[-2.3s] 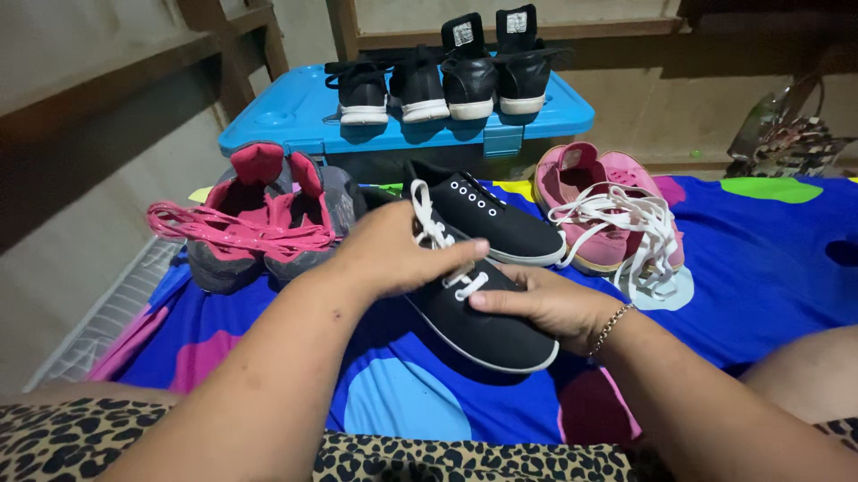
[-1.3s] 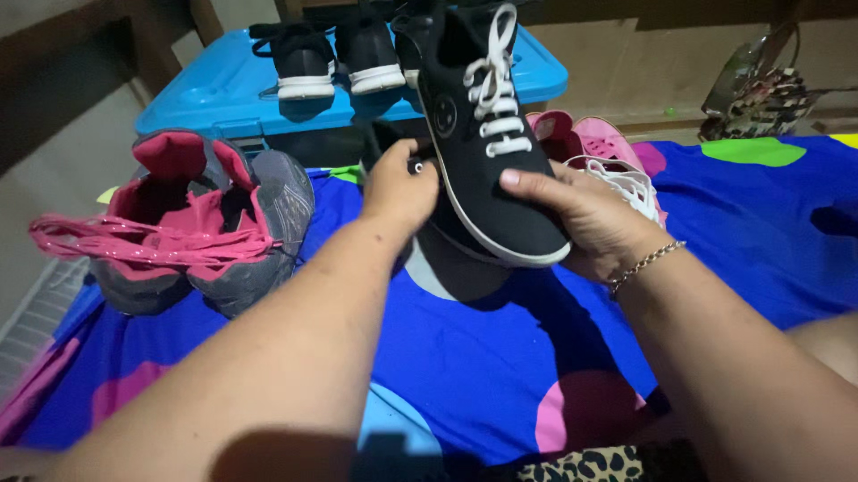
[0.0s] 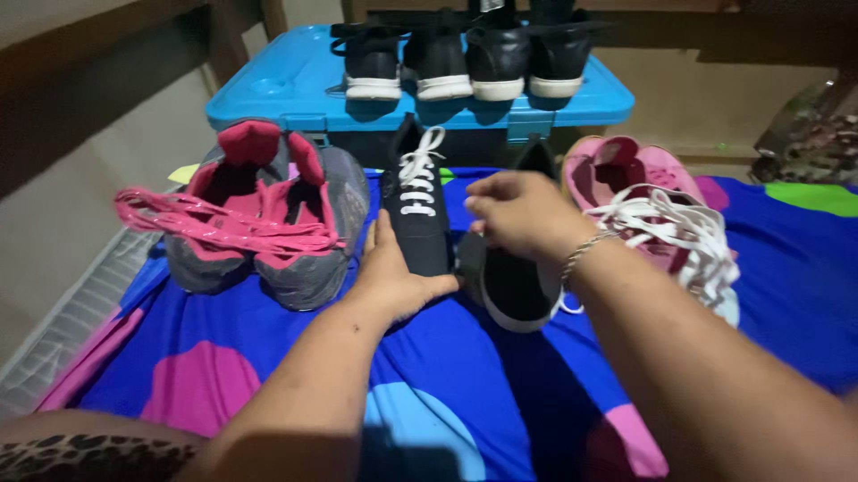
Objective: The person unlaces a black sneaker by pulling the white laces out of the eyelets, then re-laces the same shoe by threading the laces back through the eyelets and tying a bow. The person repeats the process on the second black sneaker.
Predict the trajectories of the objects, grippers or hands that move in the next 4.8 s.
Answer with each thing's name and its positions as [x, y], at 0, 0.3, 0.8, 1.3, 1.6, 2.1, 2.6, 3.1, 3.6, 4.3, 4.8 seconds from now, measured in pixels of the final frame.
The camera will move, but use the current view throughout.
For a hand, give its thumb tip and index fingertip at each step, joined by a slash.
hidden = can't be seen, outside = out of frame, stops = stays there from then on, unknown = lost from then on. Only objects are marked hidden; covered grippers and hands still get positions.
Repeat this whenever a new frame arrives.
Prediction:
black sneaker with white laces: [418, 214] [445, 228] stops
unlaced black sneaker: [520, 261] [550, 244] [538, 254] [568, 341] [593, 347] [575, 354] stops
white shoelace: [690, 254] [690, 254] [688, 268] [649, 253] [646, 271] [588, 320] [578, 313] [554, 300] [538, 276] [582, 352] [515, 244]
bunch of white shoelaces: [657, 225] [657, 225] [657, 225] [657, 225] [657, 225] [657, 225] [657, 225] [657, 225] [657, 225] [657, 225] [628, 257]
left hand: [459, 286]/[373, 205] [527, 267]/[511, 217] [553, 258]/[536, 177] [574, 325]/[552, 251] [573, 328]/[537, 271] [529, 310]/[530, 300] [510, 306]/[493, 253] [469, 274]/[479, 279] [251, 262]/[297, 254] [534, 287]/[546, 284] [284, 202]/[303, 198]
right hand: [470, 203]/[469, 197] [590, 275]/[586, 258] [584, 288]/[584, 300] [603, 249]/[590, 251] [598, 257]/[565, 260] [549, 324]/[544, 309] [551, 298]/[556, 304] [580, 305]/[577, 313] [710, 264]/[710, 231] [544, 295]/[539, 294] [663, 233]/[641, 255]

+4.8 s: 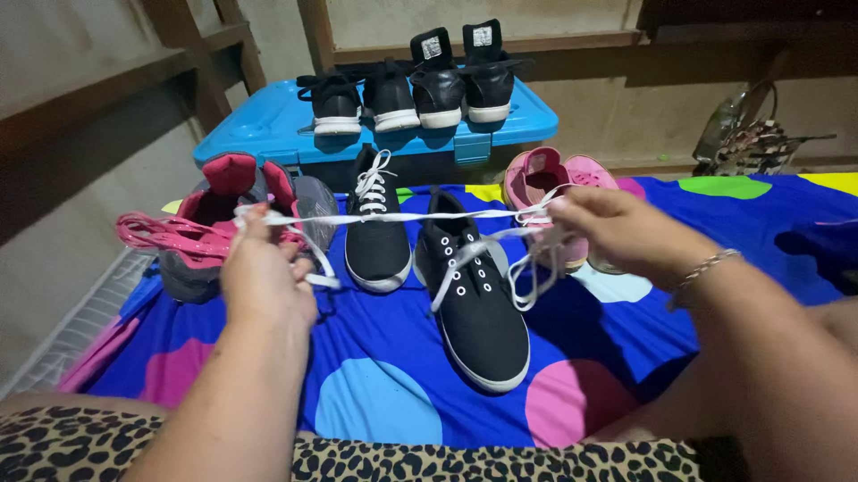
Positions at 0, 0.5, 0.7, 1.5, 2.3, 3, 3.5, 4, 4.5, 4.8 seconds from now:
white shoelace: [422, 217] [395, 288] [388, 297] [399, 295] [412, 287] [419, 290] [437, 300] [419, 299] [415, 281] [422, 291]
bunch of white shoelaces: [543, 234] [585, 217] [583, 211] [563, 195] [570, 200] stops
left hand: [248, 209]/[266, 206] [155, 251]/[164, 249] [216, 229]/[233, 227] [322, 230]/[339, 232] [349, 239]/[363, 254] [387, 239]/[395, 246] [465, 198]/[474, 230] [471, 385]/[432, 374] [403, 305]/[367, 306] [381, 297]/[353, 298]
right hand: [556, 208]/[547, 230] [665, 182]/[679, 219] [625, 172]/[619, 172] [637, 183]/[637, 163] [526, 328]/[507, 288] outside/[635, 449] [729, 246]/[742, 238] [623, 321]/[643, 306] [556, 312]/[571, 305] [579, 316]/[592, 316]

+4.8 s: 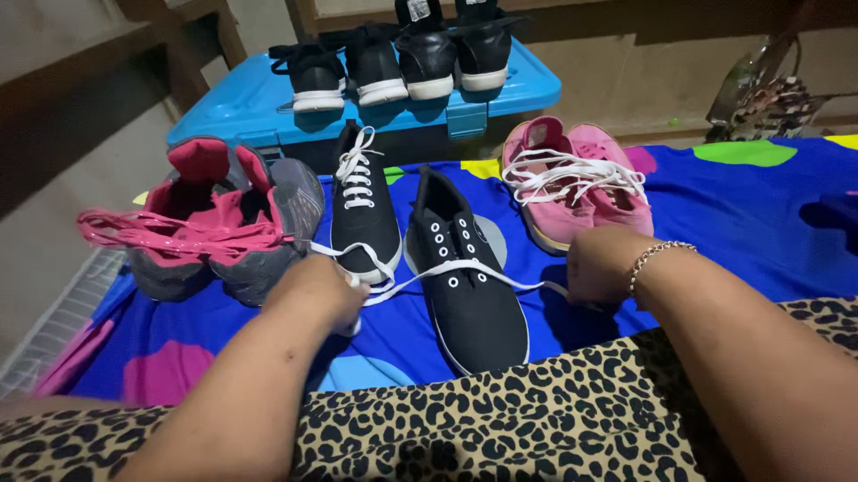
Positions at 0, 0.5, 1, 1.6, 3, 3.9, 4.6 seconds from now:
white shoelace: [409, 280] [442, 292] [431, 306] [428, 308] [431, 307] [410, 319] [420, 322]
left hand: [368, 286]/[340, 288] [463, 237]/[482, 242] [436, 228]/[447, 232] [443, 237]/[450, 239] [437, 222]/[445, 225] [387, 205]/[393, 220] [441, 242]/[442, 244]
right hand: [580, 300]/[594, 299] [465, 266]/[458, 268] [481, 274]/[476, 266] [560, 201]/[579, 197] [456, 235]/[456, 247] [481, 243]/[490, 228] [460, 244]/[462, 225]

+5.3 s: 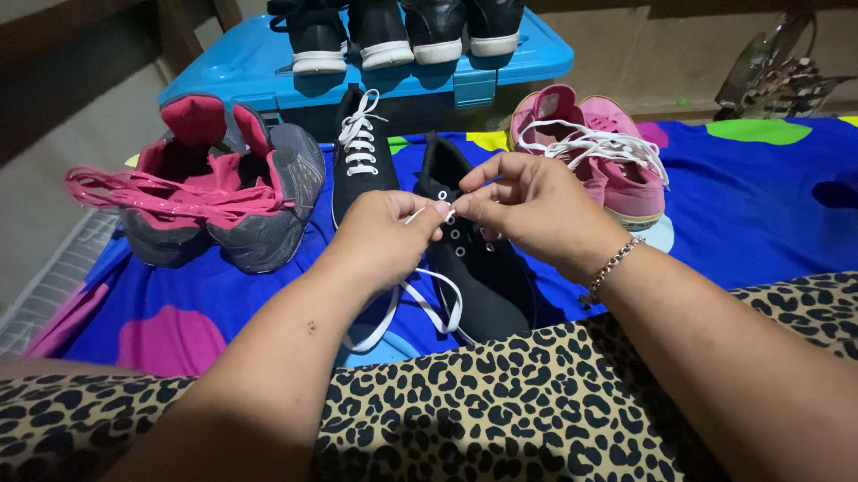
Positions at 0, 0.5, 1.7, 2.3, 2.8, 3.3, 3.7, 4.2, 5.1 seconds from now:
white shoelace: [413, 289] [417, 289] [397, 284] [402, 276] [402, 275] [401, 280] [370, 234] [386, 298] [374, 298]
bunch of white shoelaces: [597, 146] [597, 146] [553, 153] [541, 162] [536, 163] [537, 167] [462, 122] [458, 211] [407, 206]
left hand: [445, 210]/[443, 218] [447, 206]/[454, 220] [434, 191]/[441, 206] [428, 194]/[438, 193] [430, 202]/[437, 206] [426, 209]/[432, 204] [352, 124]/[352, 106] [421, 202]/[434, 220] [367, 190]/[373, 205]
right hand: [462, 208]/[462, 193] [462, 210]/[464, 194] [512, 216]/[501, 212] [509, 149]/[464, 161] [460, 176]/[425, 194] [444, 153]/[415, 191] [575, 83]/[517, 126] [455, 185]/[440, 224] [527, 198]/[524, 183]

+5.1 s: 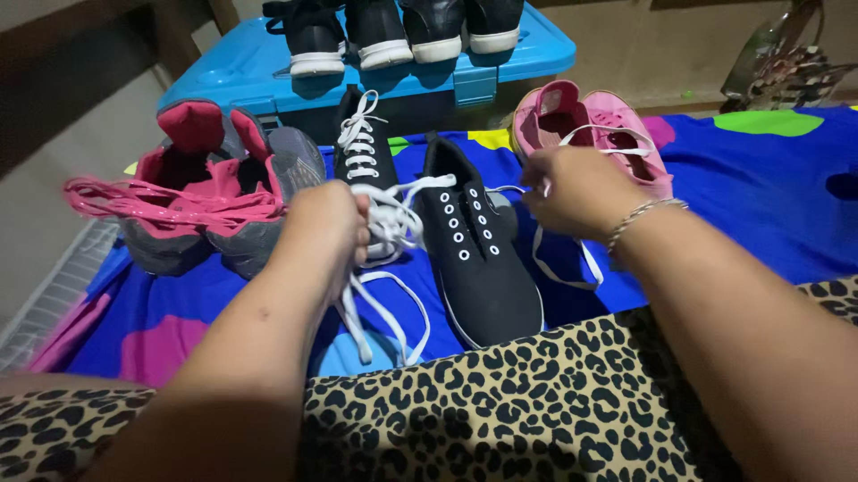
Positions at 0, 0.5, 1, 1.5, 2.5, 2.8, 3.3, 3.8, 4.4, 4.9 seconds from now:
white shoelace: [378, 305] [385, 329] [392, 286] [362, 274] [481, 265] [480, 257] [480, 257] [459, 298] [435, 277] [408, 316]
bunch of white shoelaces: [409, 212] [391, 241] [401, 239] [388, 278] [567, 80] [596, 41] [624, 47] [563, 77] [585, 91] [636, 82]
left hand: [368, 196]/[374, 211] [416, 288]/[341, 276] [404, 308]/[386, 303] [342, 209]/[358, 223] [578, 109]/[575, 105] [544, 46]/[537, 3] [561, 179]/[519, 176] [530, 223]/[503, 226] [457, 142]/[469, 158] [468, 169]/[477, 187]
right hand: [531, 200]/[528, 185] [564, 237]/[570, 229] [562, 230]/[572, 232] [401, 237]/[406, 251] [535, 135]/[528, 125] [602, 48]/[601, 51] outside [526, 149]/[533, 144] [679, 69]/[699, 77] [562, 95]/[560, 84]

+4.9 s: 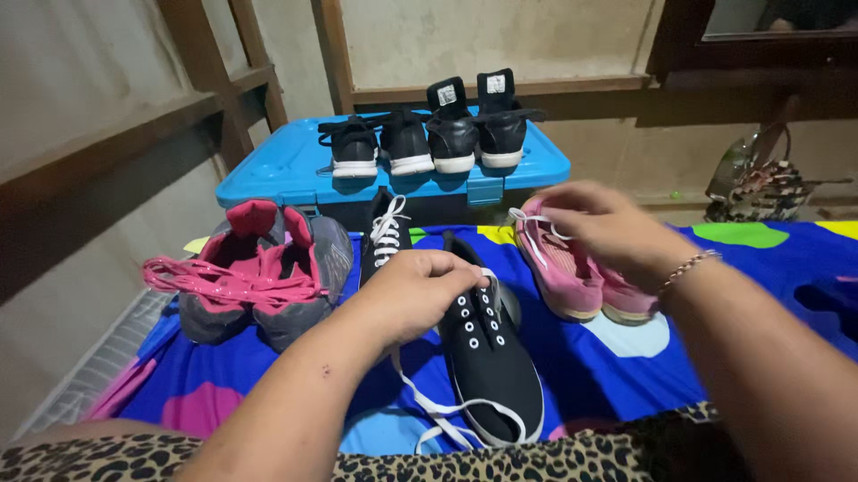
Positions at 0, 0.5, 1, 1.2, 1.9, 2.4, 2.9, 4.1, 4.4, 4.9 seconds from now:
white shoelace: [422, 395] [445, 302] [416, 272] [401, 274] [343, 338] [348, 336] stops
left hand: [477, 275]/[483, 287] [423, 305]/[430, 323] [340, 283]/[335, 296] [322, 290]/[311, 297] [462, 330]/[460, 329] [461, 347]/[454, 362] [465, 346]/[450, 365] [484, 345]/[469, 357] [488, 348]/[474, 357] [489, 351]/[477, 358]
right hand: [552, 218]/[552, 207] [529, 309]/[521, 320] [618, 257]/[622, 264] [601, 254]/[617, 264] [475, 316]/[480, 311] [503, 316]/[508, 327] [490, 337]/[506, 333] [501, 334]/[526, 340] [503, 332]/[525, 340] [501, 332]/[512, 305]

